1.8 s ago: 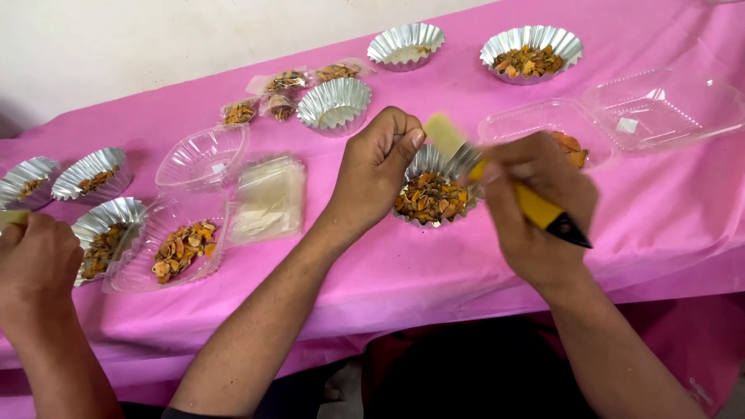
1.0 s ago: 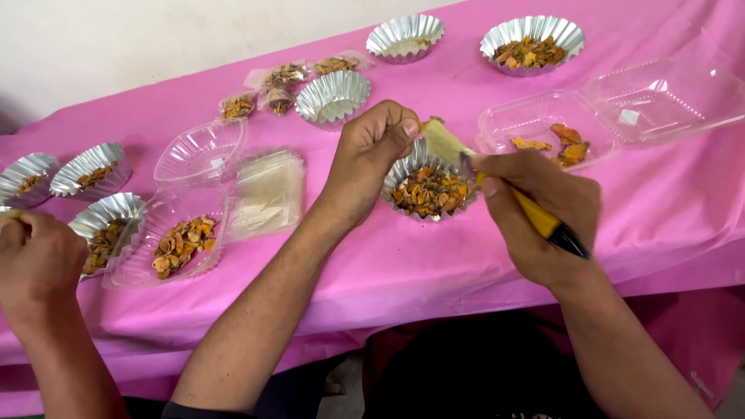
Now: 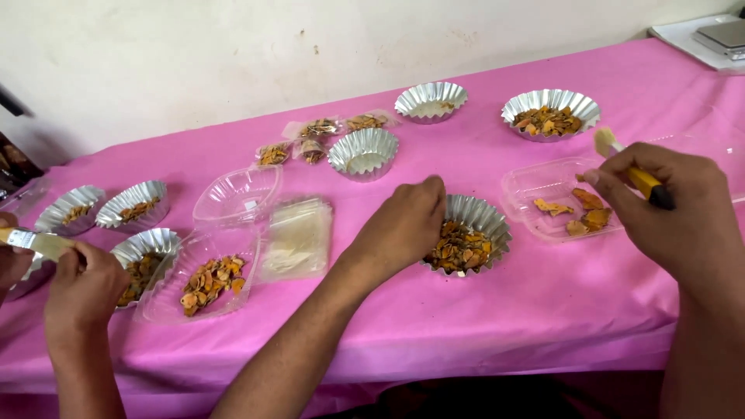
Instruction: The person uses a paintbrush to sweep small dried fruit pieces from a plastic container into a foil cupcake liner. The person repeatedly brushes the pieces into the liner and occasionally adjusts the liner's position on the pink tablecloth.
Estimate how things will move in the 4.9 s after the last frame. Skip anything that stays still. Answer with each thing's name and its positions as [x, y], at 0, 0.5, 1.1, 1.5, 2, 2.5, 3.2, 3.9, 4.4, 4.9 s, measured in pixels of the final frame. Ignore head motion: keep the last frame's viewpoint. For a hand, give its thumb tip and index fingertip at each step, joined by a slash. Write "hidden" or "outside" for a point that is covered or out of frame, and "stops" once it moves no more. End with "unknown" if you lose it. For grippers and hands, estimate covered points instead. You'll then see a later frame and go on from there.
yellow-handled paintbrush: [634, 175] [613, 150] [543, 237] [529, 241] [558, 228] [513, 209] [514, 206] [561, 237] [569, 241] [542, 244]
small orange dried fruit piece: hidden hidden [461, 201] [457, 183] [471, 189] [470, 194] [476, 207] [471, 206] [462, 201] [456, 199]
left hand: [431, 209]/[430, 220] [425, 232]/[425, 237] [453, 199]/[452, 211] [458, 191]/[453, 204] [459, 196]/[455, 210] [463, 199]/[465, 212] [468, 205]/[488, 215] [466, 194]/[472, 211] [462, 186]/[443, 206] [457, 190]/[457, 204]
right hand: [589, 175]/[595, 184] [583, 150]/[560, 148] [526, 226]/[531, 211] [520, 232]/[519, 225] [541, 225]/[537, 219] [492, 214]/[478, 194] [479, 222]/[479, 196] [549, 240]/[546, 215] [545, 234]/[544, 213] [519, 242]/[514, 219]

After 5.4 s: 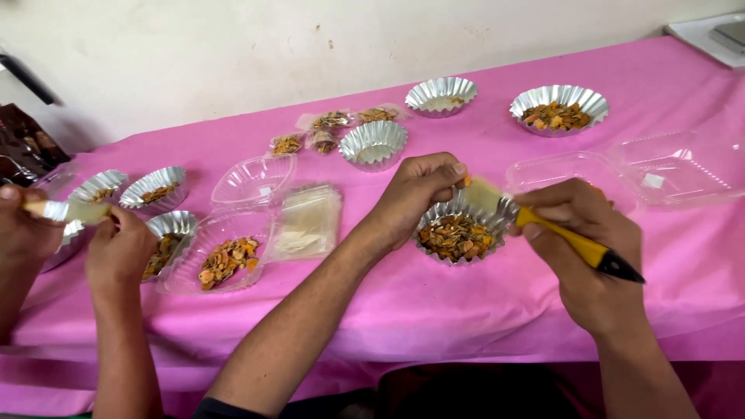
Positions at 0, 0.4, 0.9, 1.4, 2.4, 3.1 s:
yellow-handled paintbrush: [551, 229] [546, 225] [555, 226] [589, 232] [525, 204] [566, 233]
small orange dried fruit piece: [467, 182] [468, 181] [469, 180] [471, 180] [480, 202] [467, 171]
left hand: [464, 166]/[466, 186] [462, 173]/[466, 186] [468, 176]/[454, 194] [469, 172]/[454, 194] [477, 188]/[469, 208] [466, 169]/[460, 191]
right hand: [524, 223]/[518, 206] [524, 221]/[520, 197] [536, 219]/[536, 191] [562, 220]/[560, 197] [477, 228]/[483, 173] [550, 224]/[544, 213]

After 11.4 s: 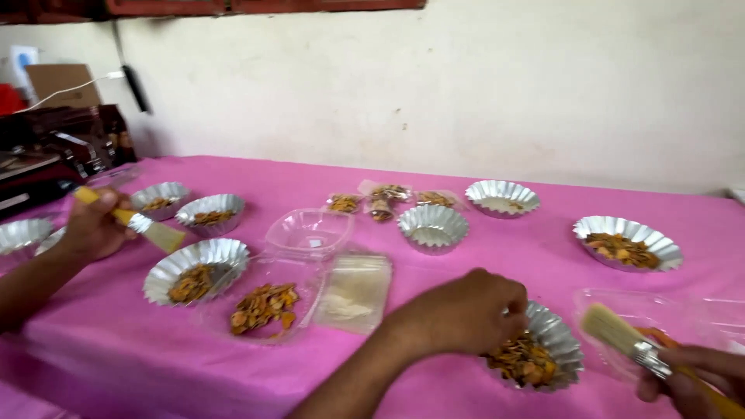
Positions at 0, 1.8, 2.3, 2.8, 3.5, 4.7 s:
yellow-handled paintbrush: [666, 369] hidden hidden [611, 369] [665, 406] [657, 382]
small orange dried fruit piece: hidden hidden hidden [545, 316] [562, 323] [556, 323]
right hand: [671, 366]/[655, 347] [395, 247]/[382, 232] [479, 258]/[464, 243] [638, 369]/[614, 337] [648, 394]/[637, 364] [639, 364]/[608, 338]

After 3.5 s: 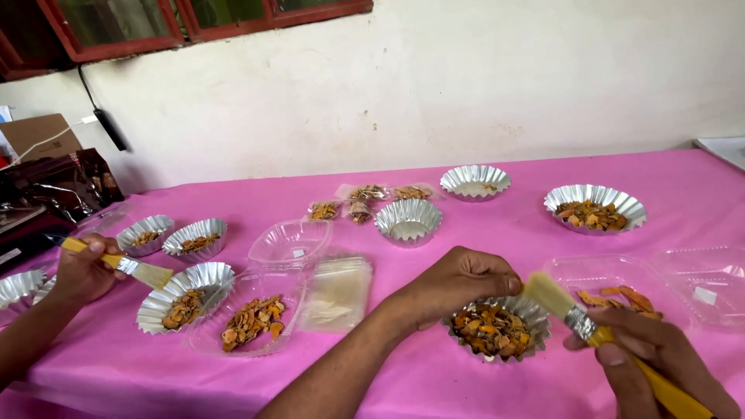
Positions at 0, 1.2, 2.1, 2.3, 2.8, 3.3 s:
yellow-handled paintbrush: [615, 347] [603, 326] [569, 300] [587, 331] [571, 341] [578, 340]
small orange dried fruit piece: [524, 286] [516, 287] [509, 281] [507, 281] [502, 281] [498, 280]
left hand: [517, 286]/[523, 289] [509, 284]/[513, 290] [504, 273]/[508, 283] [504, 263]/[487, 281] [495, 275]/[489, 283] [493, 275]/[476, 283]
right hand: [599, 338]/[589, 312] [588, 312]/[557, 293] [546, 296]/[531, 281] [557, 314]/[564, 288] [544, 330]/[542, 312] [552, 320]/[560, 305]

